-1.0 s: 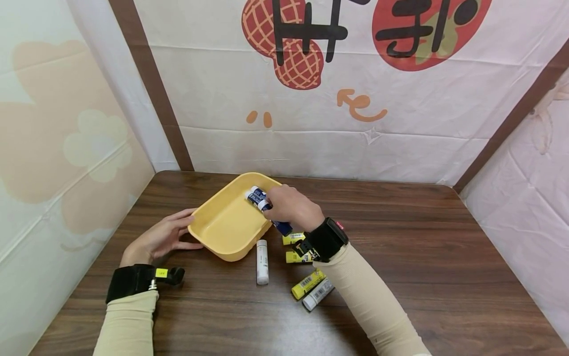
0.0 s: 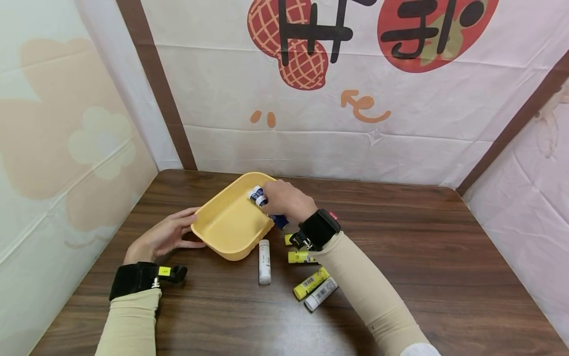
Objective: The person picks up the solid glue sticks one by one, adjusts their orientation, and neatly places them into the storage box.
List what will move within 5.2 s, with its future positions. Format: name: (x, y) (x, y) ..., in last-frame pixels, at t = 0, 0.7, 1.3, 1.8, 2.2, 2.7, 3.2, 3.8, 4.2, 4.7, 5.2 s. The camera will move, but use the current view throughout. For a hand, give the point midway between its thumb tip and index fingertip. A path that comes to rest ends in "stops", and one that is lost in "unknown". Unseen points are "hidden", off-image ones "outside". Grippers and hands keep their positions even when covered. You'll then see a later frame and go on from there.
blue glue stick with white end: (272, 214) (268, 209) (264, 206) (260, 205) (257, 203) (255, 204) stops
right hand: (254, 206) (252, 202) (248, 199) (244, 198) (241, 197) stops

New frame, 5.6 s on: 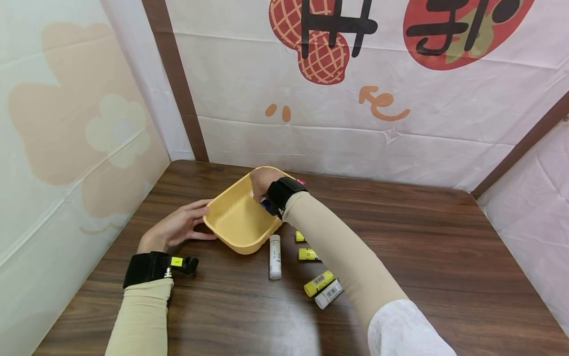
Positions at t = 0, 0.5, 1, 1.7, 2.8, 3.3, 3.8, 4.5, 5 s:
right hand: (250, 193) (249, 189) (255, 190) (256, 195) (266, 204) (276, 211) (296, 217) (296, 225) (300, 225)

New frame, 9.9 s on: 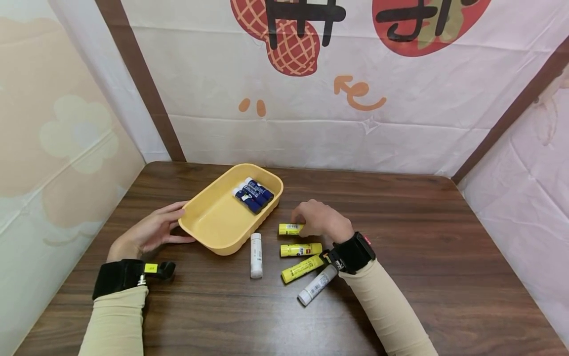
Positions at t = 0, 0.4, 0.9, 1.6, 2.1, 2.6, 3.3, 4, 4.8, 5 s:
yellow glue stick: (299, 230) (298, 229) (296, 227) (297, 228) (293, 230) (290, 230) (284, 230) (278, 231) stops
right hand: (285, 229) (283, 230) (283, 227) (282, 229) (279, 231) (278, 231) (274, 231) (268, 232) stops

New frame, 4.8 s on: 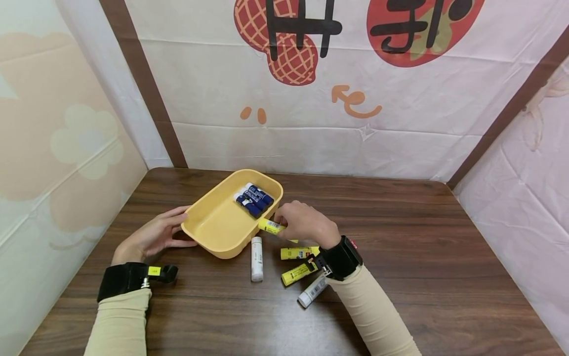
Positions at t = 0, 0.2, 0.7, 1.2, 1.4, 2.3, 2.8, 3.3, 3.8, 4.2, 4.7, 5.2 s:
yellow glue stick: (278, 230) (278, 230) (277, 229) (275, 227) (273, 228) (268, 224) (265, 224) (263, 224) (262, 219) (261, 216) (257, 215) (253, 214)
right hand: (267, 233) (266, 232) (264, 231) (263, 231) (259, 229) (256, 225) (253, 226) (252, 226) (253, 222) (254, 218) (252, 214) (248, 215)

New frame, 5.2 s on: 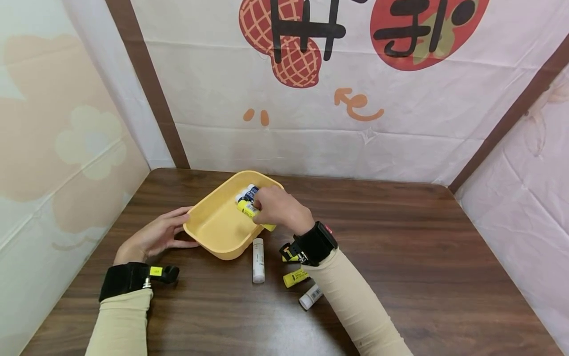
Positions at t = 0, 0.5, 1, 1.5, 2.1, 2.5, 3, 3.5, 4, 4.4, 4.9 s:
yellow glue stick: (256, 216) (254, 213) (253, 212) (252, 211) (250, 209) stops
right hand: (250, 216) (249, 211) (247, 211) (246, 209) (244, 207) (241, 205) stops

